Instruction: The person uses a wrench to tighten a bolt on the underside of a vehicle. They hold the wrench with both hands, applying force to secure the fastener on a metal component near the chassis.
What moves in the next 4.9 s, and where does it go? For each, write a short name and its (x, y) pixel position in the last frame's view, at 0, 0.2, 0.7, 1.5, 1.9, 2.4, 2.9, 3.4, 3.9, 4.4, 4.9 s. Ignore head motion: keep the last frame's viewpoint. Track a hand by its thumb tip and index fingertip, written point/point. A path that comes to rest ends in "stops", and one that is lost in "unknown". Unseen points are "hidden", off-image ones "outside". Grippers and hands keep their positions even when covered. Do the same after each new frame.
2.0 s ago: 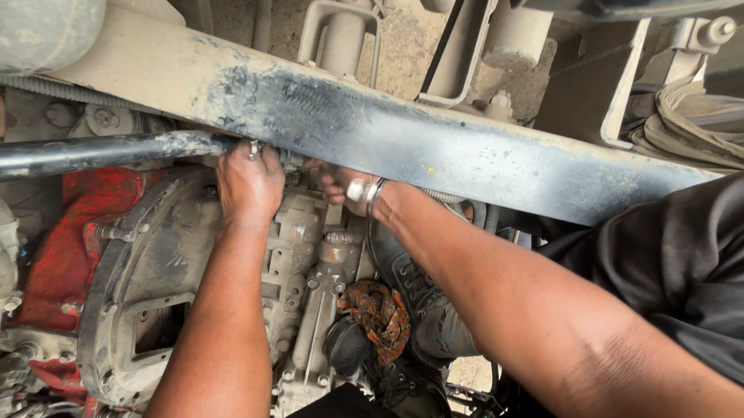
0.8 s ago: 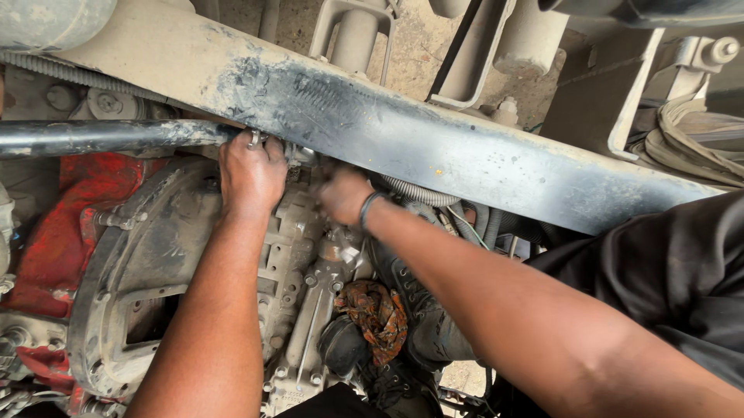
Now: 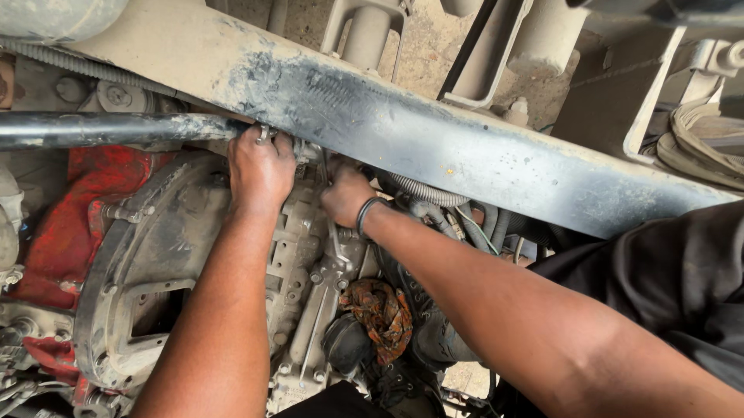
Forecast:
silver offset ring wrench: (328, 209) (319, 206) (350, 190) (361, 184) (347, 200) (324, 211) (356, 179) (328, 208) (340, 207) (355, 179) (348, 207)
right hand: (324, 193)/(328, 167) (324, 201)/(326, 171) (328, 163)/(324, 178) (338, 147)/(330, 166) (324, 173)/(328, 176) (325, 190)/(322, 168) (331, 151)/(325, 169) (324, 182)/(322, 169) (327, 189)/(328, 172) (332, 157)/(331, 170) (327, 175)/(328, 172)

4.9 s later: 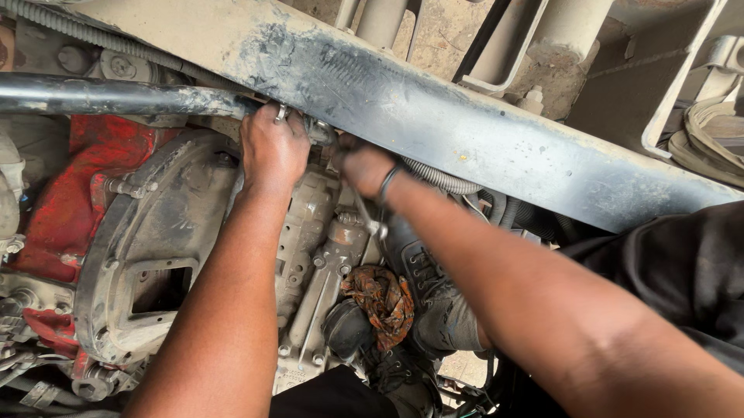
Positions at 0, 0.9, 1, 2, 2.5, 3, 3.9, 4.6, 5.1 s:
silver offset ring wrench: (353, 190) (334, 188) (332, 190) (330, 188) (378, 153) (327, 187) (337, 185) (345, 185) (333, 189)
left hand: (291, 111)/(292, 122) (300, 111)/(297, 113) (295, 110)/(293, 117) (292, 111)/(290, 113) (295, 111)/(294, 111) (289, 106)/(282, 105) (287, 110)/(280, 112) stops
right hand: (334, 157)/(335, 155) (325, 172)/(326, 153) (325, 169)/(322, 156) (324, 174)/(330, 152) (353, 128)/(339, 137) (329, 171)/(326, 149) (334, 168)/(323, 151) (333, 154)/(327, 155) (325, 170)/(326, 153)

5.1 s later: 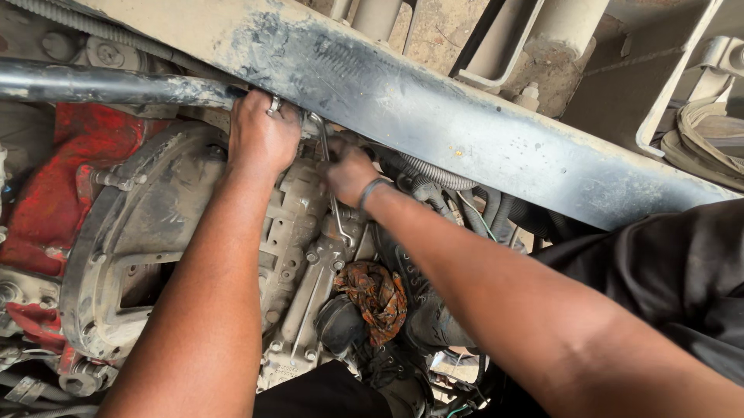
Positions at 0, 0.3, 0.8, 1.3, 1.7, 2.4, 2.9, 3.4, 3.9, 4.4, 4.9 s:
silver offset ring wrench: (330, 182) (363, 159) (340, 179) (330, 184) (359, 172) (355, 188) (366, 172) (331, 183) (363, 164) (343, 184) (327, 185)
right hand: (322, 163)/(324, 146) (340, 134)/(332, 145) (329, 151)/(320, 150) (318, 165)/(318, 149) (337, 148)/(330, 156) (337, 154)/(332, 155) (336, 140)/(323, 142) (324, 167)/(321, 157) (340, 141)/(329, 149) (330, 154)/(318, 146) (318, 166)/(318, 152)

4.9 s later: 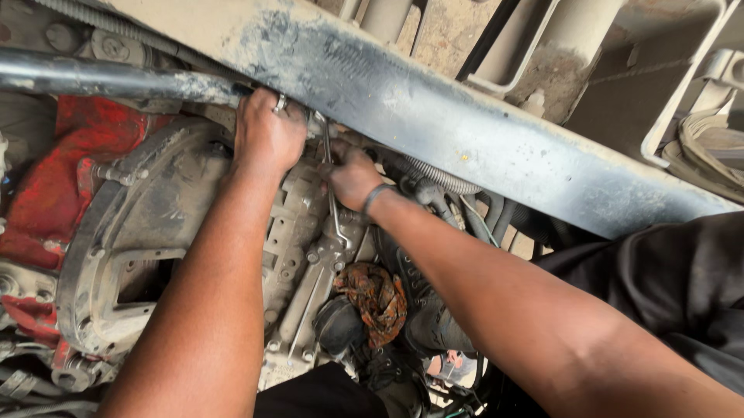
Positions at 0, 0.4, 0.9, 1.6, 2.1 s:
silver offset ring wrench: (329, 182) (359, 162) (326, 180) (359, 179) (363, 155)
right hand: (321, 163)/(321, 149) (342, 139)/(334, 147) (320, 164)/(319, 149) (336, 149)/(332, 160) (337, 133)/(326, 141)

